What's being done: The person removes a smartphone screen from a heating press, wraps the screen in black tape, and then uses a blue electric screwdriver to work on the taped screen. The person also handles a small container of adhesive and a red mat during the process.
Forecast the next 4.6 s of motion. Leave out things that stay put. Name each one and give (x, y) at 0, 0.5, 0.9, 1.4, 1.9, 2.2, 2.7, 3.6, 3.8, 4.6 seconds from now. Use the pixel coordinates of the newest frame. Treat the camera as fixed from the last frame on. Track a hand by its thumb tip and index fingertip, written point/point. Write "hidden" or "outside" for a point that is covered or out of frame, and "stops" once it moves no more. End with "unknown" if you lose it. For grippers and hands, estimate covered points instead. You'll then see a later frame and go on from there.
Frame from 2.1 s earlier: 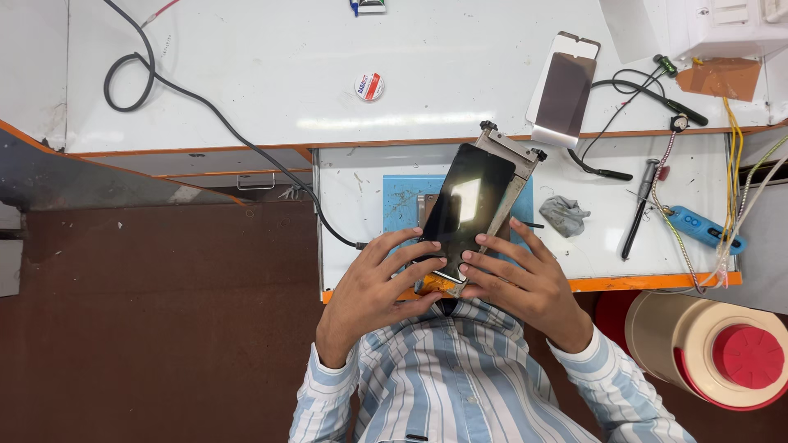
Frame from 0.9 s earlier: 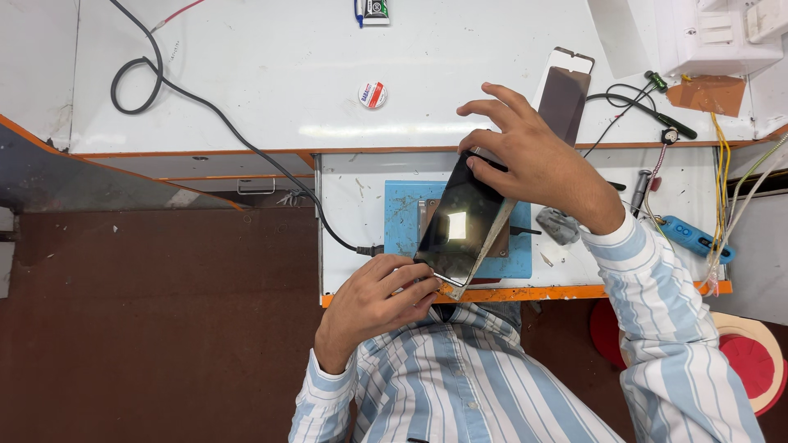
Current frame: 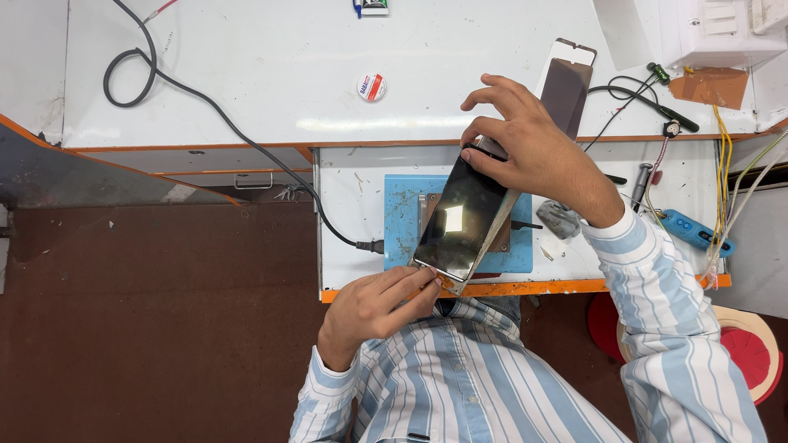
small round red and white wire spool: (371, 86) (371, 86) (371, 86) (371, 86) (371, 86) (371, 86) (371, 86) (377, 87) (391, 96) (490, 228)
left hand: (433, 297)/(433, 284) (421, 295)/(422, 284) (438, 299)/(439, 286) (439, 300)/(438, 285) (441, 301)/(440, 285) (442, 301)/(440, 287) (445, 313)/(437, 287) (390, 96)/(373, 72) (407, 95)/(394, 80) (480, 239)/(487, 192)
right hand: (464, 159)/(469, 148) (477, 156)/(487, 147) (484, 160)/(494, 152) (480, 158)/(489, 145) (520, 175)/(523, 162) (518, 234)/(506, 220) (505, 240)/(492, 216) (571, 232)/(547, 202) (568, 193)/(556, 169) (658, 242)/(618, 259)

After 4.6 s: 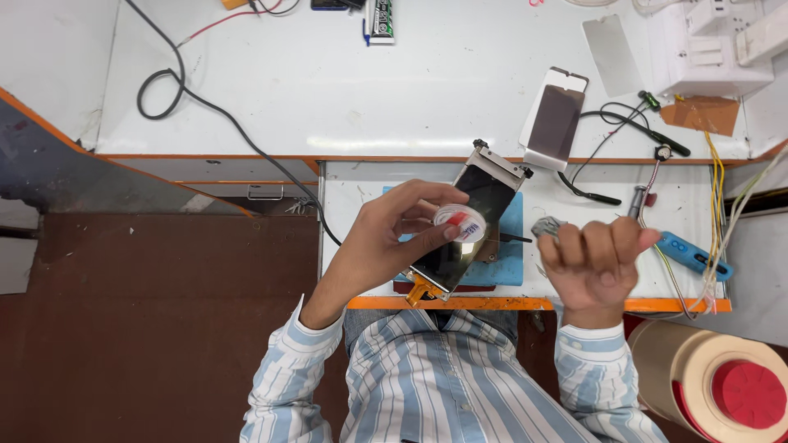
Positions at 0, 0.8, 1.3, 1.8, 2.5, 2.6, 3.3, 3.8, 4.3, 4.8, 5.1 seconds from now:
small round red and white wire spool: (459, 224) (399, 119) (416, 93) (419, 91) (426, 72) (425, 70) (402, 94) (361, 154) (307, 255) (315, 292) (330, 293)
left hand: (451, 235)/(458, 193) (402, 126)/(391, 111) (415, 105)/(402, 96) (414, 107)/(400, 95) (418, 89)/(402, 79) (416, 88)/(401, 78) (398, 109)/(384, 98) (365, 164)/(356, 143) (323, 267)/(321, 248) (333, 293)/(346, 278) (352, 290)/(368, 279)
right hand: (610, 240)/(577, 258) (626, 183)/(640, 223) (615, 183)/(637, 220) (616, 191)/(640, 228) (611, 185)/(637, 221) (610, 184)/(636, 221) (593, 199)/(621, 233) (549, 243)/(581, 266) (516, 273)/(550, 292) (538, 286)/(567, 309) (556, 287)/(585, 311)

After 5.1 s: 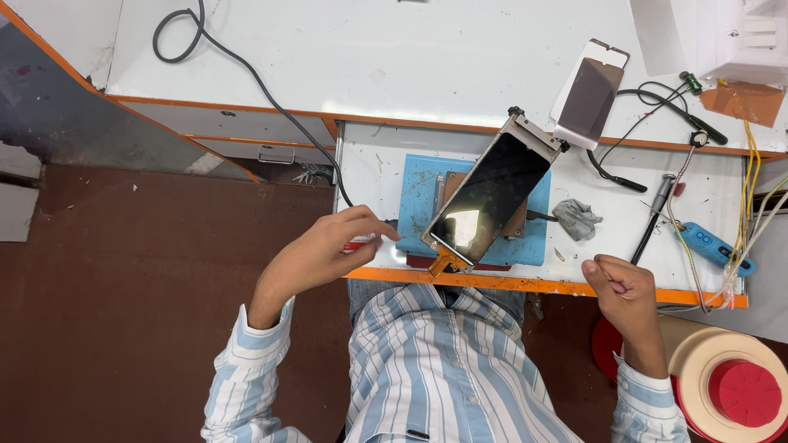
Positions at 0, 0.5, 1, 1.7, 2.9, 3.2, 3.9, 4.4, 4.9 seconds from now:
small round red and white wire spool: (358, 242) (338, 244) (298, 250) (306, 235) (345, 253) (329, 231) (282, 224) (255, 245) (257, 278)
left hand: (377, 246)/(394, 236) (362, 249)/(373, 241) (323, 258)/(335, 248) (334, 242)/(343, 232) (371, 266)/(382, 254) (353, 247)/(365, 235) (308, 242)/(318, 229) (282, 259)/(293, 246) (285, 288)/(294, 275)
right hand: (586, 261)/(614, 288) (563, 270)/(599, 294) (524, 259)/(562, 277) (521, 300)/(544, 321) (558, 341)/(587, 359) (552, 320)/(583, 340) (502, 287)/(535, 307) (491, 272)/(522, 293) (493, 285)/(521, 305)

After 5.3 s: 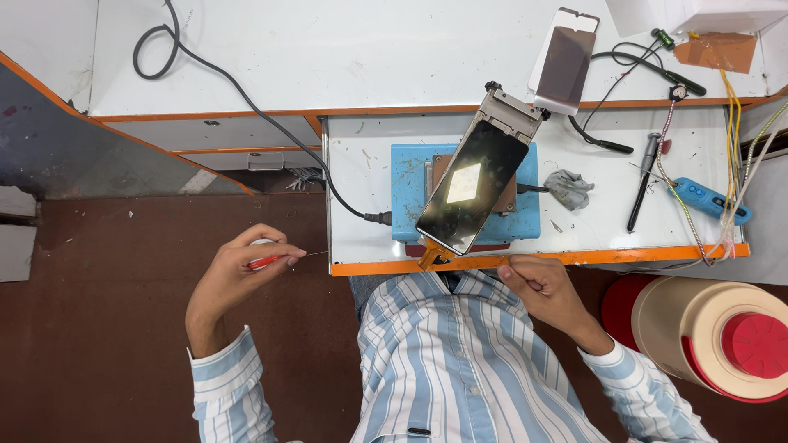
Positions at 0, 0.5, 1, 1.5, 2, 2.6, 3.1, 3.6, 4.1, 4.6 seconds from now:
small round red and white wire spool: (262, 255) (280, 237) (297, 224) (315, 224) (325, 223) (339, 225) (338, 237) (317, 250) (304, 261) (291, 269)
left hand: (292, 266)/(300, 253) (307, 250)/(317, 236) (327, 240)/(335, 226) (343, 240)/(351, 226) (353, 239)/(360, 226) (367, 242)/(376, 231) (363, 254)/(375, 244) (342, 266)/(355, 251) (329, 278)/(338, 261) (321, 282)/(329, 270)
right hand: (501, 271)/(529, 289) (514, 290)/(535, 305) (497, 328)/(530, 339) (487, 353)/(525, 354) (486, 378)/(526, 373) (492, 396)/(531, 381) (508, 387)/(547, 370) (517, 341)/(559, 331) (517, 326)/(557, 320) (512, 299)/(553, 299)

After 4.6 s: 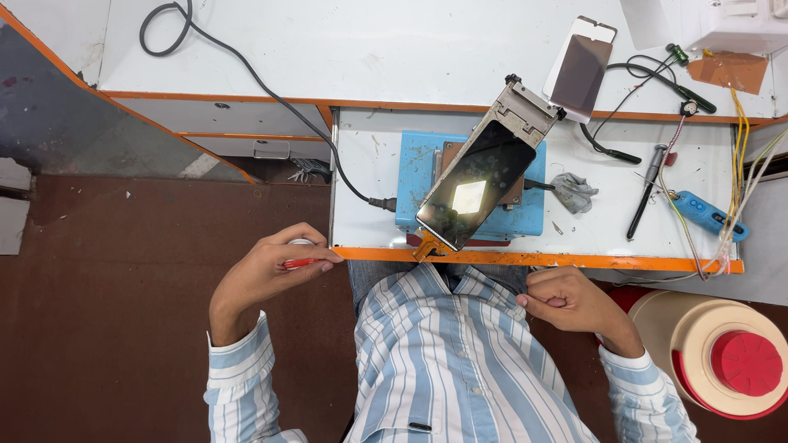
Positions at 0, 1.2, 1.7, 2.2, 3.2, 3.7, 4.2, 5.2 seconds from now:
black smartphone screen with orange flex cable: (477, 186) (471, 187) (472, 186) (474, 192) (479, 182) (486, 166) stops
small round red and white wire spool: (299, 256) (277, 279) (273, 280) (273, 262) (382, 204) (385, 201) (388, 183) hidden
left hand: (328, 271)/(337, 260) (303, 293)/(315, 279) (296, 294)/(309, 278) (299, 272)/(312, 261) (414, 224)/(408, 208) (419, 219)/(415, 205) (421, 205)/(422, 186) (387, 231)/(388, 219)
right hand: (518, 300)/(559, 303) (510, 284)/(549, 289) (504, 286)/(543, 289) (504, 310)/(545, 310) (502, 210)/(539, 218) (508, 197)/(548, 206) (522, 177)/(556, 191) (536, 261)/(570, 268)

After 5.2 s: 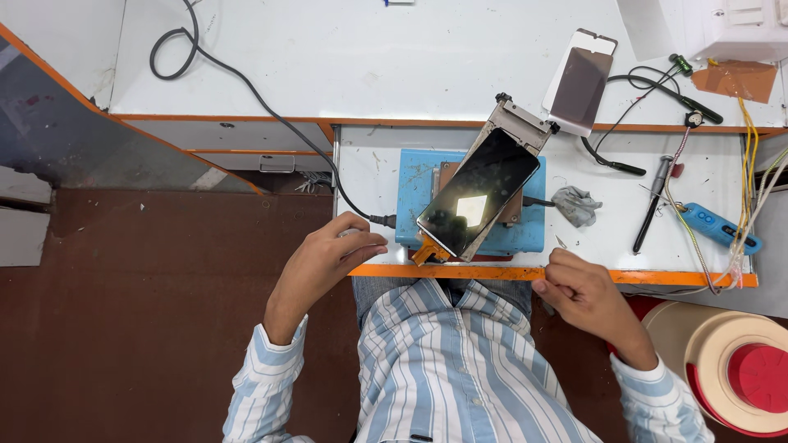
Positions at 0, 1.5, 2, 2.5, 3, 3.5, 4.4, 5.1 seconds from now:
black smartphone screen with orange flex cable: (478, 193) (477, 200) (472, 201) (470, 202) (457, 202) stops
small round red and white wire spool: hidden (343, 294) (318, 301) (350, 280) (371, 271) (354, 276) (339, 267) (390, 260)
left hand: (382, 254)/(382, 242) (370, 299)/(377, 289) (345, 305)/(352, 294) (372, 290)/(379, 275) (403, 275)/(405, 264) (385, 283)/(384, 277) (369, 278)/(368, 270) (426, 261)/(425, 264)
right hand: (532, 282)/(567, 290) (556, 339)/(582, 343) (543, 324)/(567, 329) (565, 347)/(594, 351) (574, 335)/(605, 342) (565, 318)/(596, 328) (564, 279)/(556, 292) (512, 280)/(519, 297)

